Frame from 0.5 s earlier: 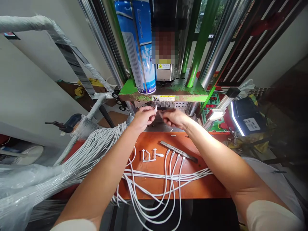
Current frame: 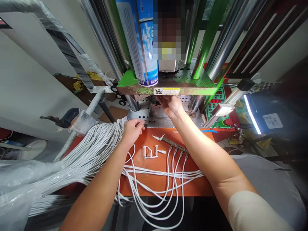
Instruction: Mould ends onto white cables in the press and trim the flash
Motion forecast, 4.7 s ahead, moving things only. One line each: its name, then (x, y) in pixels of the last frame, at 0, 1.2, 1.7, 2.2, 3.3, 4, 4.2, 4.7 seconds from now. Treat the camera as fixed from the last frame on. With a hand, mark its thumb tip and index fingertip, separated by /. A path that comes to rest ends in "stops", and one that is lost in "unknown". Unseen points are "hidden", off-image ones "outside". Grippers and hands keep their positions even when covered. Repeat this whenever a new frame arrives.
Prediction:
white plastic runner: (151, 153) (151, 153) (151, 153) (151, 153) hidden (151, 143) (150, 130) (269, 181)
left hand: (146, 122)/(147, 123) (149, 123)/(150, 125) (149, 122)/(151, 125) (146, 122)/(148, 124) (144, 154)/(149, 138) (149, 144)/(148, 145) (148, 137)/(148, 131) (153, 140)/(154, 143)
right hand: (161, 95)/(164, 91) (158, 100)/(160, 90) (170, 110)/(168, 108) (180, 95)/(181, 94) (153, 147)/(152, 140) (157, 147)/(152, 143) (160, 135)/(158, 135) (269, 178)/(271, 176)

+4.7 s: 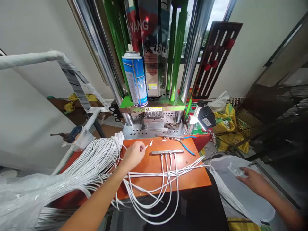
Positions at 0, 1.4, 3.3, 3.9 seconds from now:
bunch of four white cables: (169, 170) (166, 163) (158, 133) (158, 135)
left hand: (145, 148)/(146, 150) (175, 170)/(174, 159) (154, 122)/(157, 119) (149, 121)/(149, 119)
right hand: (234, 168)/(237, 167) (178, 152)/(177, 155) unknown

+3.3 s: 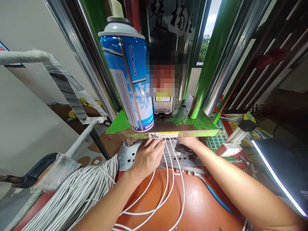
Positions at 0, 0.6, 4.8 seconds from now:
bunch of four white cables: (168, 164) (168, 165) (168, 179)
left hand: (163, 148)/(167, 142) (155, 145)/(155, 140) unknown

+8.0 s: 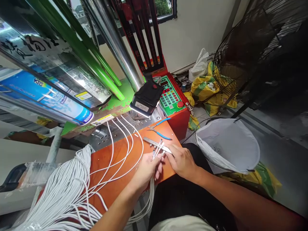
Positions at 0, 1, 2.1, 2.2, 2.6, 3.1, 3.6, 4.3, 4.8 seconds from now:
metal jig bar with four pins: (158, 145) (157, 147) (159, 145) (159, 146) (158, 146) (159, 146) (154, 149) (152, 152) (152, 152)
bunch of four white cables: (127, 141) (127, 141) (127, 141) (127, 141) (127, 141) (127, 141) (127, 141) (127, 141) (127, 133)
bunch of four white cables: (155, 164) (151, 164) (153, 166) (153, 167) (151, 169) (151, 169) (148, 173) stops
left hand: (164, 153)/(164, 161) (158, 152)/(156, 160) (154, 146)/(154, 154) (155, 146)/(154, 154) (142, 140)/(143, 145) (150, 146)/(150, 153) (145, 148)/(143, 157) (109, 137)/(107, 135) (121, 122)/(124, 122)
right hand: (168, 152)/(164, 151) (167, 154)/(165, 153) (168, 152)/(166, 154) (168, 152)/(166, 154) (169, 151)/(165, 151) (168, 152)/(166, 153) (166, 154)/(165, 154) (136, 133)/(136, 133) (145, 127)/(146, 129)

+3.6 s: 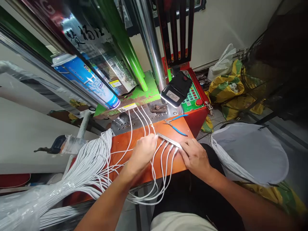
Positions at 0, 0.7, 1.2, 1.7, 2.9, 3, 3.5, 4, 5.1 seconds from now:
metal jig bar with four pins: hidden hidden hidden hidden hidden hidden (150, 116) hidden (149, 129)
bunch of four white cables: (141, 126) (141, 126) (142, 122) (136, 127) (133, 116) (130, 116) (133, 146) (137, 151) (135, 160)
left hand: (162, 138)/(160, 146) (130, 124)/(128, 122) (142, 111)/(143, 112) (137, 117)/(139, 117) (130, 103)/(134, 106) (129, 104)/(133, 108) (129, 139)/(141, 145) (132, 152)/(140, 161) (125, 160)/(132, 153)
right hand: (181, 148)/(179, 148) (152, 124)/(152, 124) (163, 119)/(162, 121) (223, 130)/(223, 129) (136, 97)/(137, 92) (138, 98)/(139, 93) (157, 117)/(157, 120) unknown

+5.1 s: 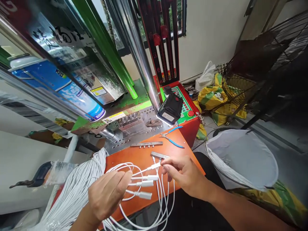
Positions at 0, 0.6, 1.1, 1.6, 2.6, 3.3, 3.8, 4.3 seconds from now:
metal jig bar with four pins: (163, 157) (163, 157) (163, 157) (163, 157) (166, 161) (149, 148) hidden hidden
bunch of four white cables: (135, 182) (140, 190) (122, 185) (126, 187) (66, 158) hidden hidden hidden
bunch of four white cables: (165, 189) (165, 189) (165, 189) (165, 189) (165, 183) (163, 169) (138, 140) (139, 136)
left hand: (124, 184)/(131, 175) (135, 188)/(143, 175) (130, 172)/(138, 171) (132, 175)/(140, 178) (79, 158)/(96, 153) (165, 188)/(168, 188) (136, 128)/(137, 133) (130, 126)/(134, 123)
right hand: (165, 167)/(160, 170) (162, 179)/(160, 183) (173, 199)/(191, 203) (155, 176)/(152, 184) (182, 169)/(178, 170) (169, 147)/(166, 150) (130, 112)/(131, 107) unknown

